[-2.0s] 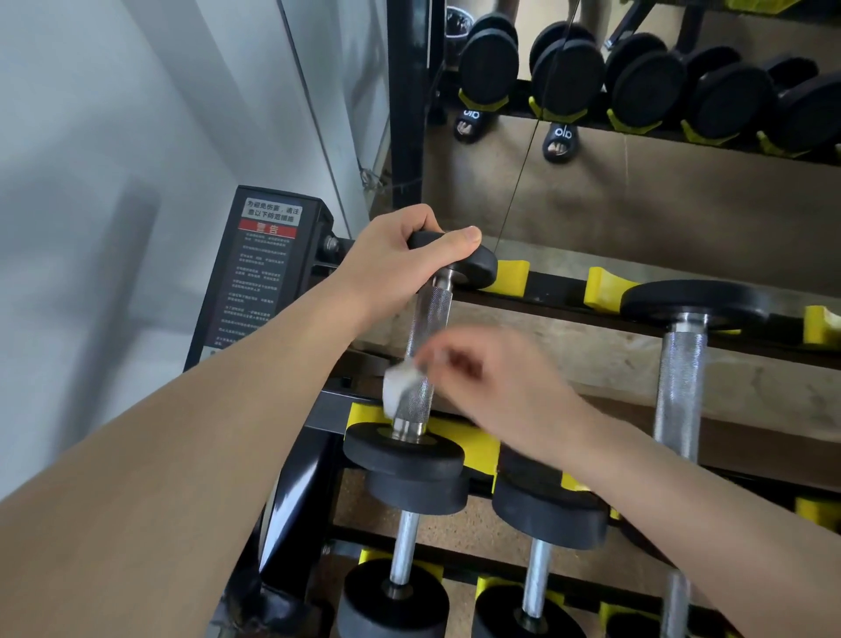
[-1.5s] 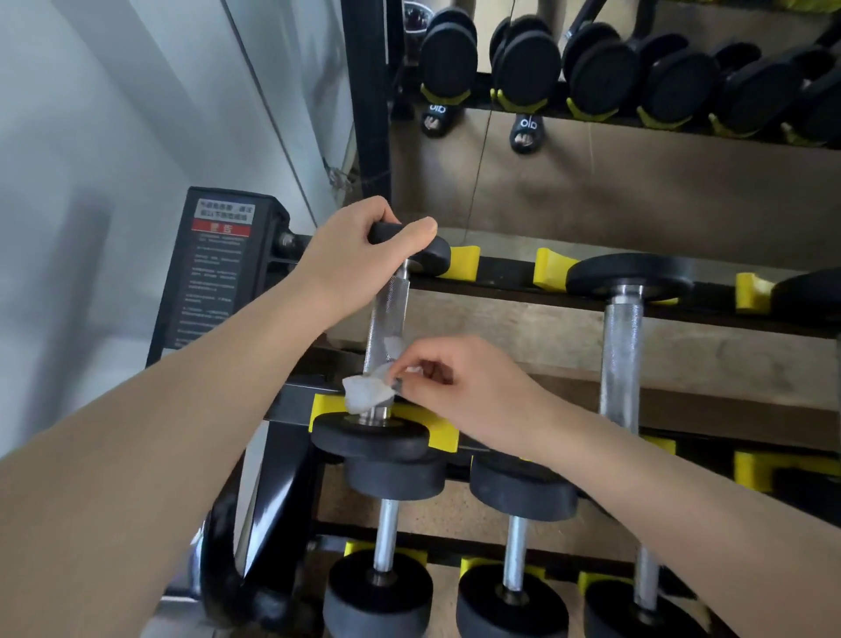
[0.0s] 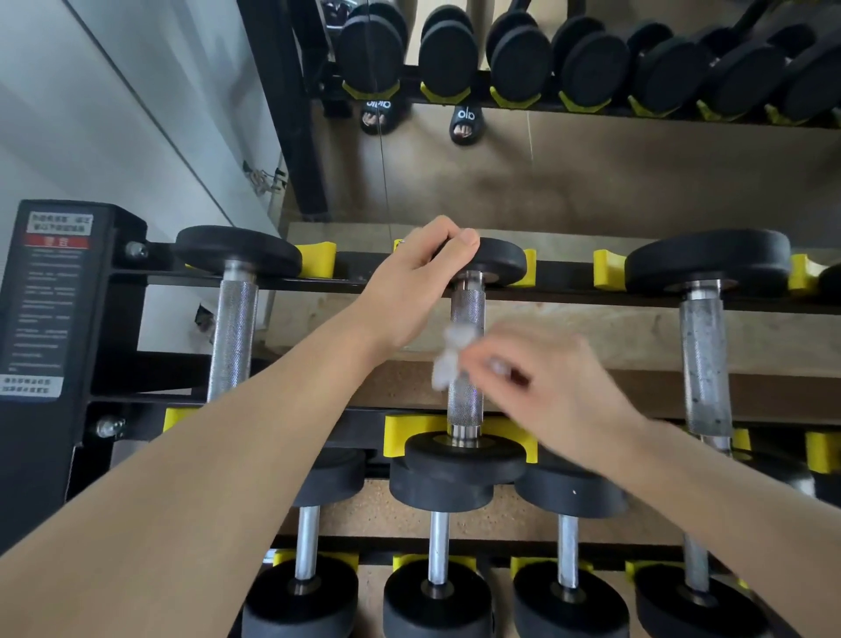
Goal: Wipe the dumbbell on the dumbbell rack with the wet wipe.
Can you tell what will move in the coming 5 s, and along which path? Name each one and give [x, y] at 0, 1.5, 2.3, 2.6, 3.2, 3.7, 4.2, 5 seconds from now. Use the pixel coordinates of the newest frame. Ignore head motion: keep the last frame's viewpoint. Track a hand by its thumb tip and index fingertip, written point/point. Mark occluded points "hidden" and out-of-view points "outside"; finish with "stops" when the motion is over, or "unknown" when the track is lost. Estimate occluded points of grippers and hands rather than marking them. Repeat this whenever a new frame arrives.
white wet wipe: [453, 358] [466, 286] [461, 313] [478, 314] [469, 317] [460, 301] [462, 286] [459, 286]
left hand: [473, 233]/[462, 271] [458, 233]/[448, 271] [456, 234]/[455, 267] [470, 282]/[434, 284] [455, 342]/[450, 374] [443, 289]/[445, 308] [478, 272]/[479, 305] [486, 286]/[497, 338]
right hand: [468, 356]/[471, 366] [493, 293]/[479, 284] [486, 335]/[473, 307] [502, 318]/[478, 293] [508, 298]/[458, 312] [522, 300]/[470, 305] [544, 311]/[507, 313] [549, 376]/[509, 350]

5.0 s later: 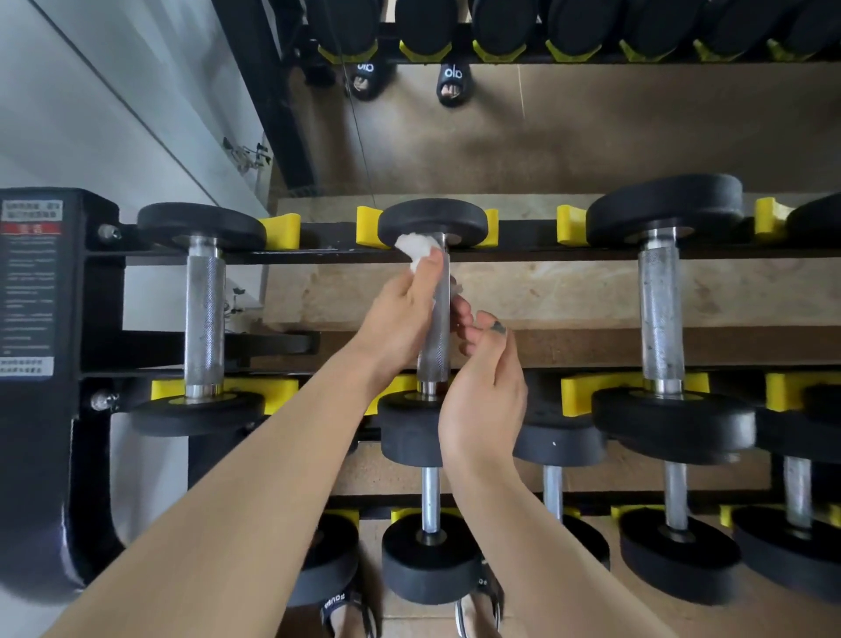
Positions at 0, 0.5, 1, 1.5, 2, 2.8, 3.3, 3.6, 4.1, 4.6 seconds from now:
white wet wipe: [418, 250] [411, 286] [427, 304] [456, 342] [453, 351] [447, 288] [456, 323] [450, 322] [436, 273] [438, 266]
left hand: [442, 248]/[460, 299] [414, 291]/[405, 317] [430, 295]/[421, 314] [446, 354]/[434, 357] [438, 371]/[433, 376] [444, 298]/[428, 308] [410, 286]/[434, 281] [424, 243]/[399, 246] [439, 192]/[430, 230] [436, 193]/[425, 231]
right hand: [501, 331]/[469, 310] [493, 331]/[477, 302] [496, 333]/[475, 310] [501, 330]/[469, 314] [496, 334]/[470, 299] [495, 335]/[473, 298] [453, 339]/[445, 304] [459, 328]/[465, 329] [456, 297]/[445, 276] [457, 298]/[444, 271]

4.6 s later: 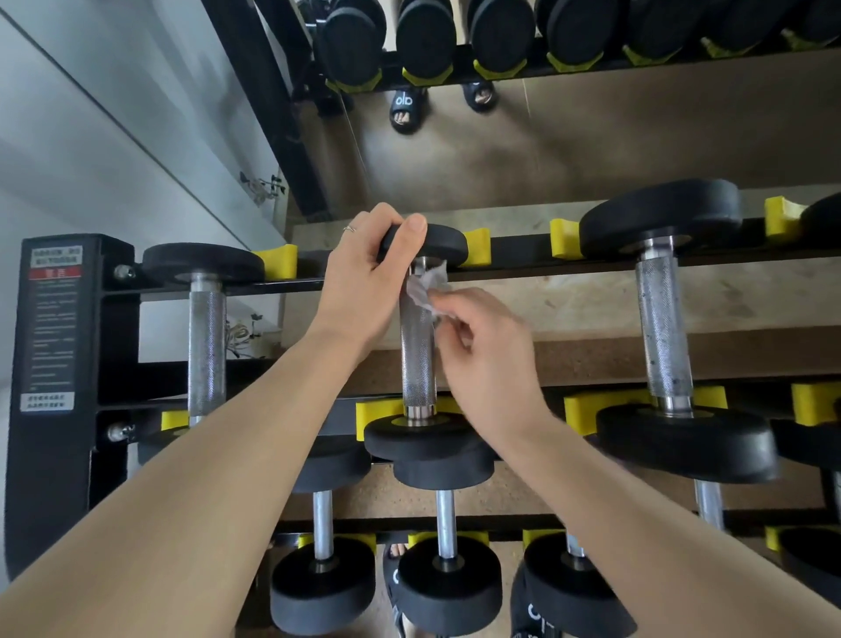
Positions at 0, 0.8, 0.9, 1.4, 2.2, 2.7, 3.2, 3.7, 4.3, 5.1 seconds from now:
white wet wipe: [427, 288] [444, 327] [425, 299] [426, 298] [427, 317] [406, 319] [414, 293] [433, 293] [430, 296] [439, 339]
right hand: [448, 319]/[434, 293] [472, 346]/[448, 324] [456, 331]/[431, 300] [429, 327]/[418, 298] [424, 335]/[427, 338] [406, 333]/[418, 342] [403, 314]/[409, 325] [433, 279]/[431, 290] [424, 299]/[418, 310] [442, 322]/[440, 337]

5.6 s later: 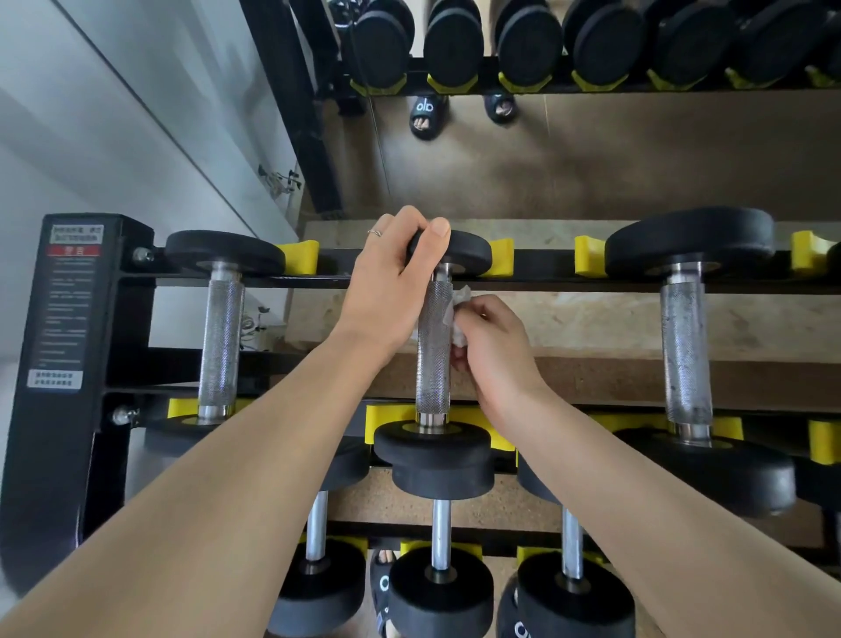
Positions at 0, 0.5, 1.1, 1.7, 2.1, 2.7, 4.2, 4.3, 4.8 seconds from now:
white wet wipe: [459, 316] [445, 326] [433, 320] [423, 314] [429, 293] [517, 287] [678, 297] [693, 317] [691, 309]
left hand: [439, 219]/[428, 259] [439, 222]/[423, 261] [443, 221]/[428, 259] [434, 222]/[428, 261] [435, 221]/[424, 260] [494, 221]/[483, 219] [674, 274]/[665, 306] [688, 294]/[674, 322] [686, 284]/[673, 309]
right hand: [459, 317]/[449, 319] [460, 321]/[461, 318] [416, 327]/[422, 334] [421, 321]/[422, 324] [440, 280]/[438, 289] [534, 289]/[523, 293] [707, 181]/[676, 223] [714, 180]/[702, 235] [718, 171]/[704, 235]

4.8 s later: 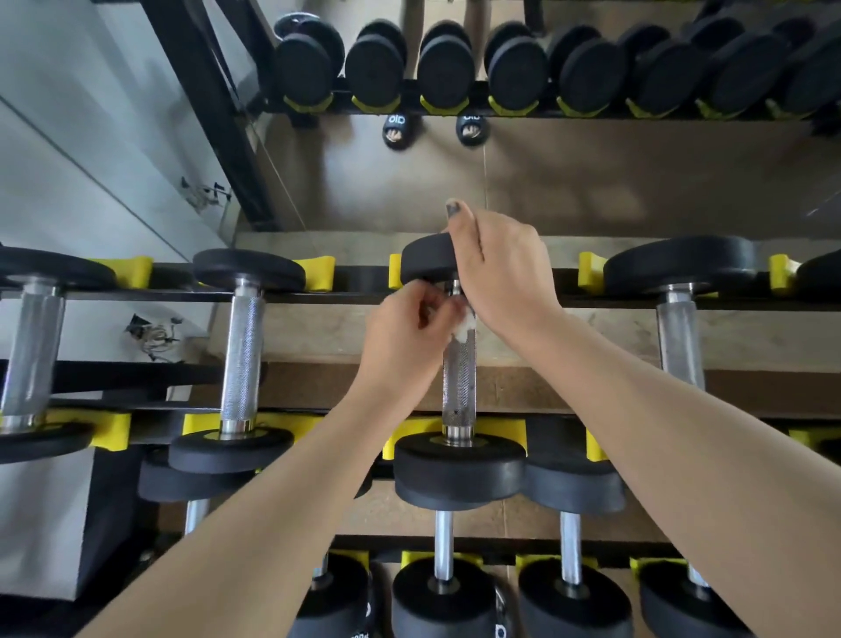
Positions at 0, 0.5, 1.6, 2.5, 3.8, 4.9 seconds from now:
white wet wipe: [461, 321] [459, 333] [450, 362] [455, 383] [456, 370] [461, 348]
left hand: [456, 298]/[447, 321] [452, 312]/[443, 334] [462, 356]/[445, 369] [461, 388]/[454, 395] [462, 363]/[449, 381] [470, 351]/[446, 377]
right hand: [455, 200]/[463, 255] [463, 201]/[470, 256] [465, 201]/[466, 257] [468, 203]/[465, 257] [475, 192]/[447, 247] [468, 196]/[448, 249]

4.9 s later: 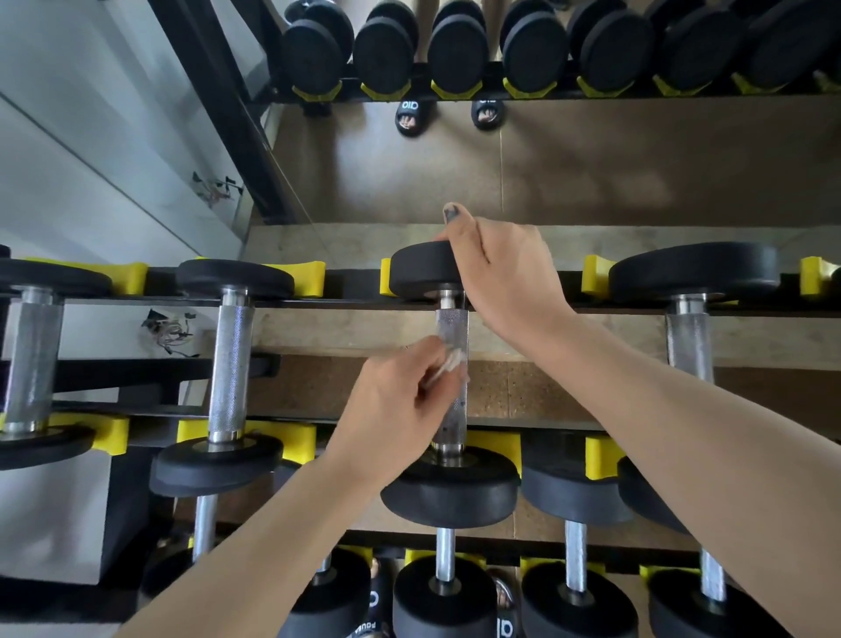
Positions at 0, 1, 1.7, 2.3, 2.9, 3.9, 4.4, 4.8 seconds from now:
white wet wipe: [449, 363] [454, 330] [446, 350] [450, 335] [442, 320] [464, 378] [459, 403] [460, 398]
left hand: [459, 366]/[432, 394] [446, 312]/[429, 345] [454, 347]/[433, 360] [451, 344]/[437, 358] [432, 315]/[421, 346] [463, 382]/[444, 384] [458, 401]/[435, 410] [463, 411]/[443, 423]
right hand: [456, 201]/[439, 256] [453, 202]/[449, 262] [456, 201]/[456, 263] [454, 202]/[451, 262] [453, 202]/[449, 266] [452, 203]/[459, 267] [452, 202]/[445, 256] [454, 201]/[448, 254]

